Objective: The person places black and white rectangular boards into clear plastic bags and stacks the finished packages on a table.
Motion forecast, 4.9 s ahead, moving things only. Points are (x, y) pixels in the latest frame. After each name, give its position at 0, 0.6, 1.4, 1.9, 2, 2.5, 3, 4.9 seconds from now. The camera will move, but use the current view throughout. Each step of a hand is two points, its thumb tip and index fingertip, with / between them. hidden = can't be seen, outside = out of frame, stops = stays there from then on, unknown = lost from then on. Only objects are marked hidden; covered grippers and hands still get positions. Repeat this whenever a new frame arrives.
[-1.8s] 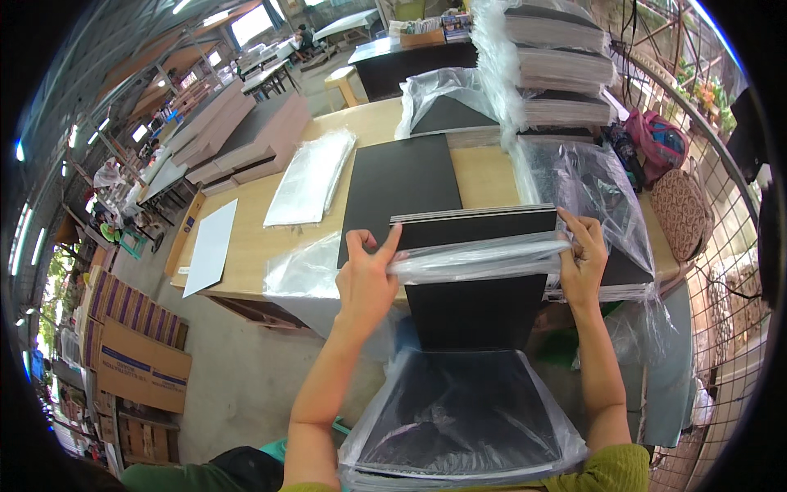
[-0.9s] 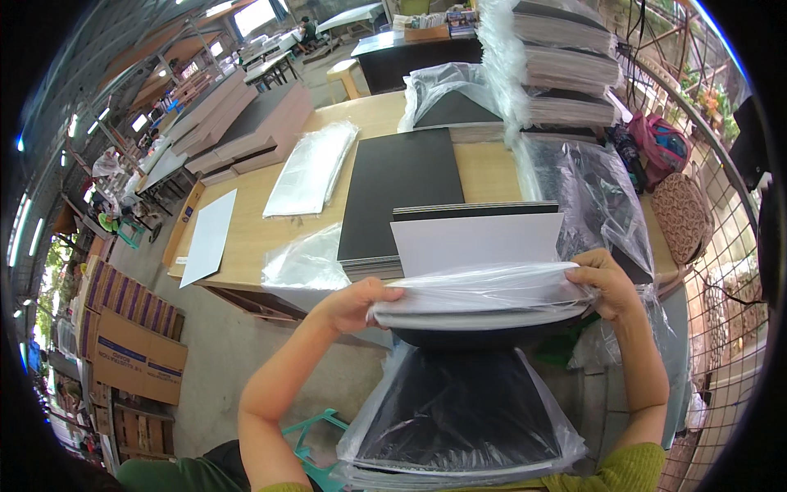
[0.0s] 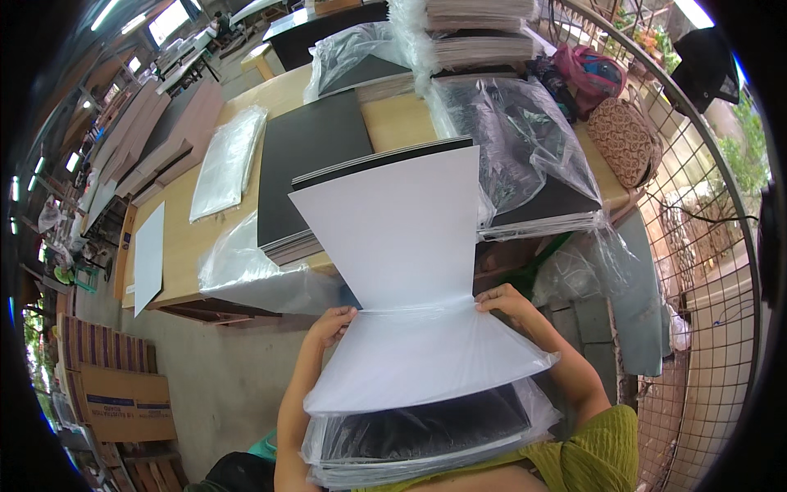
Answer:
clear plastic bag: (424, 357) (417, 332) (432, 371) (433, 378) (434, 380) (399, 371) stops
black and white board: (421, 360) (415, 335) (430, 372) (433, 378) (433, 380) (400, 379) stops
clear plastic bag: (252, 268) (252, 268) (252, 268) (252, 268) (252, 268) (252, 268) (241, 270) (407, 303)
left hand: (353, 308)/(355, 318) (352, 311)/(352, 312) (340, 315)/(336, 310) (357, 339)/(364, 330) (360, 338)/(369, 328) (226, 289)/(222, 282) (197, 270)/(193, 271) (277, 345)/(313, 344)
right hand: (478, 308)/(478, 307) (471, 295)/(470, 294) (465, 311)/(459, 295) (468, 282)/(466, 272) (465, 289)/(465, 276) (500, 286)/(498, 282) (302, 285)/(296, 268) (466, 260)/(448, 257)

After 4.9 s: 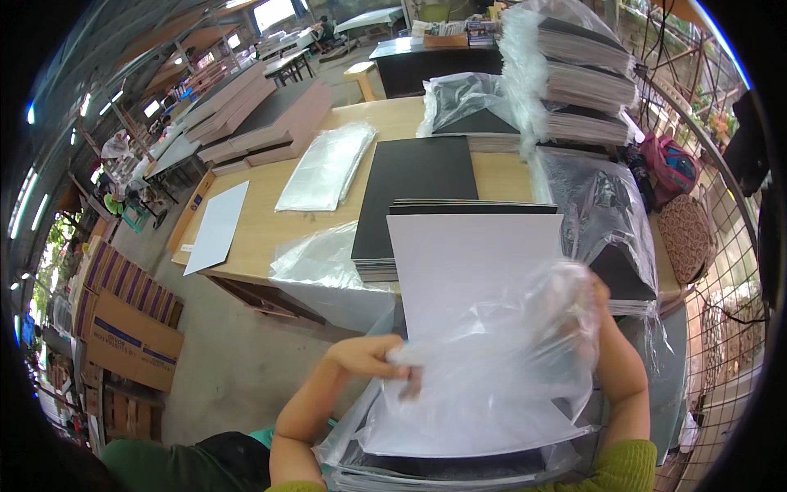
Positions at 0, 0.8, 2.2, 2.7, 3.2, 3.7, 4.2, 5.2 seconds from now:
clear plastic bag: (504, 344) (494, 238) (465, 412) (461, 413) stops
black and white board: (473, 271) (477, 286) (462, 412) stops
clear plastic bag: (322, 264) (322, 264) (322, 264) (322, 264) (322, 264) (310, 275) (306, 261) (285, 257)
left hand: (374, 351)/(404, 359) (383, 238)/(387, 224) (406, 338)/(405, 340) (404, 337)/(405, 336) (402, 346)/(415, 353) (300, 263)/(296, 252) (279, 252)/(268, 237) (264, 219)/(284, 223)
right hand: (554, 321)/(539, 315) (574, 235)/(572, 221) (523, 351)/(522, 349) (518, 351)/(516, 345) (518, 355)/(522, 340) (553, 346)/(551, 335) (424, 332)/(412, 310) (304, 210)/(303, 206)

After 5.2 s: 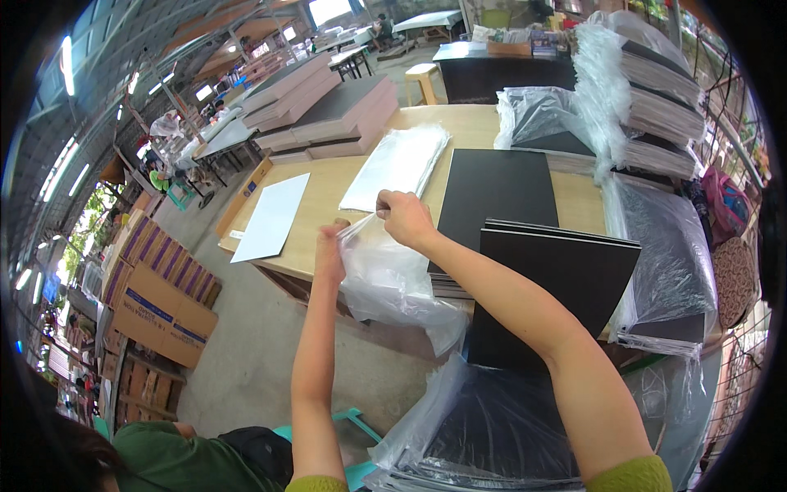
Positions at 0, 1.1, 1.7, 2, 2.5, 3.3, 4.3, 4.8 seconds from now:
clear plastic bag: (391, 277) (487, 368) (591, 364) (589, 316) (604, 305) (575, 363) (517, 424) (524, 422)
black and white board: (559, 283) (559, 283) (559, 283) (559, 283) (554, 323) (549, 361) (508, 425) (515, 422)
left hand: (337, 220)/(357, 225) (375, 369)/(413, 354) (419, 304)/(481, 306) (487, 291)/(482, 251) (460, 289)/(481, 259) (455, 334)/(457, 338) (466, 354)/(460, 361) (465, 347)/(460, 349)
right hand: (382, 215)/(381, 211) (574, 359)/(551, 365) (640, 408)/(635, 406) (644, 318)/(644, 322) (643, 301)/(646, 267) (616, 360)/(604, 353) (563, 379)/(562, 377) (566, 381)/(566, 379)

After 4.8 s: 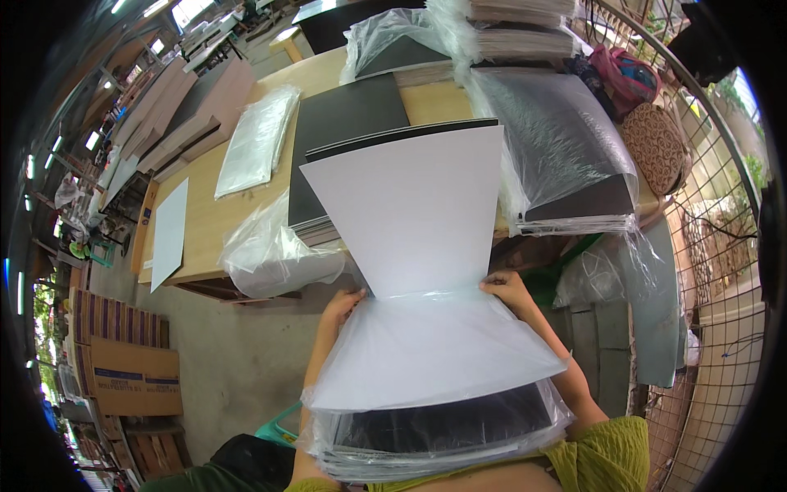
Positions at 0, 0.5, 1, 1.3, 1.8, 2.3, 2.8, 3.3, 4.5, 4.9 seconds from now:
clear plastic bag: (433, 351) (424, 363) (428, 361) (421, 367) (411, 375) stops
black and white board: (433, 351) (428, 359) (429, 359) (424, 367) (412, 375) stops
clear plastic bag: (271, 252) (271, 252) (271, 252) (271, 252) (271, 252) (263, 258) (256, 260) (269, 264) (240, 324) (333, 312)
left hand: (363, 290)/(363, 293) (358, 298)/(362, 300) (354, 300)/(355, 299) (353, 303)/(370, 308) (260, 295)/(249, 290) (223, 250)/(220, 247) (228, 235)/(229, 237) (226, 226)/(212, 213) (222, 326)/(241, 309) (290, 329)/(316, 318)
right hand: (483, 288)/(484, 286) (491, 281)/(484, 276) (492, 287)/(497, 275) (483, 289)/(487, 262) (543, 277)/(540, 272) (493, 258)/(480, 245) (275, 239)/(263, 232) (237, 211)/(234, 203) (304, 305)/(305, 311) (494, 279)/(473, 288)

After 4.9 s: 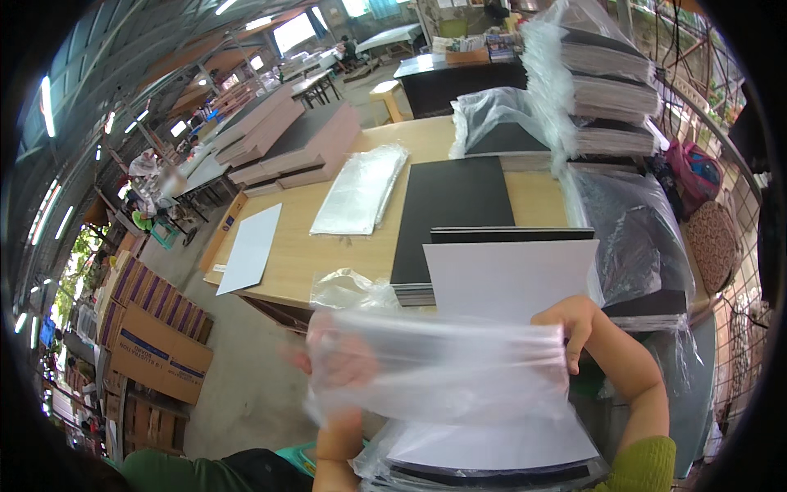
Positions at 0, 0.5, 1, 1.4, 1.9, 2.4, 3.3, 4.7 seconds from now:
clear plastic bag: (443, 367) (473, 358) (512, 324) (512, 270) (504, 331) (489, 405) (479, 435) (470, 434)
black and white board: (510, 285) (510, 285) (510, 285) (507, 315) (502, 343) (488, 405) (479, 435) (473, 433)
left hand: (389, 372)/(411, 368) (349, 315)/(361, 308) (430, 313)/(422, 283) (413, 284)/(422, 285) (430, 315)/(442, 315) (436, 355)/(437, 366) (440, 355)/(434, 360) (375, 357)/(358, 355)
right hand: (574, 363)/(557, 368) (582, 381)/(553, 385) (593, 317)/(592, 314) (607, 257)/(605, 253) (580, 316)/(572, 320) (553, 372)/(552, 370) (548, 366)/(545, 365) (556, 352)/(556, 342)

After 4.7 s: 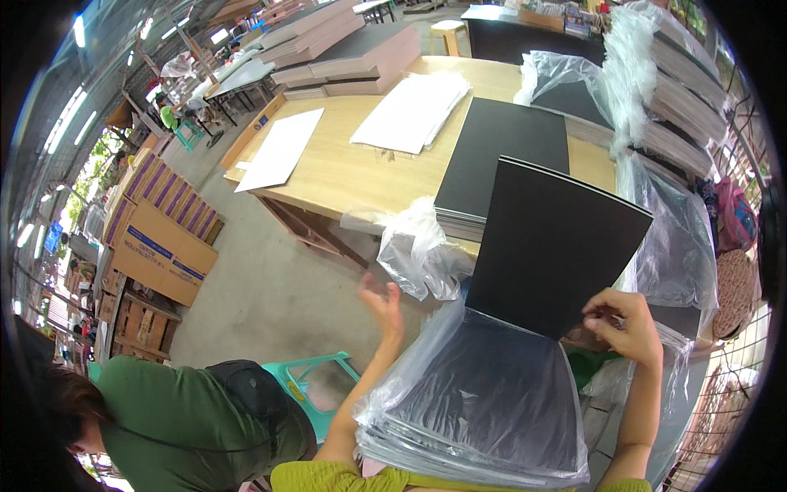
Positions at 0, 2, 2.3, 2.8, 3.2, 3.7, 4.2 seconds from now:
clear plastic bag: (418, 246) (420, 265) (416, 291) (410, 304) (395, 302) (410, 303) (484, 321)
clear plastic bag: hidden (348, 325) (414, 388) (344, 314) hidden hidden hidden
left hand: (396, 282)/(377, 276) (287, 290)/(291, 287) (402, 371)/(395, 374) (332, 268)/(334, 273) (357, 264)/(339, 247) (357, 253)/(373, 274) (383, 387)/(412, 388)
right hand: (590, 325)/(593, 315) (430, 267)/(418, 238) (433, 276)/(433, 270) (387, 272)/(376, 234) (383, 248)/(381, 243) (412, 243)/(420, 240) (545, 267)/(524, 272)

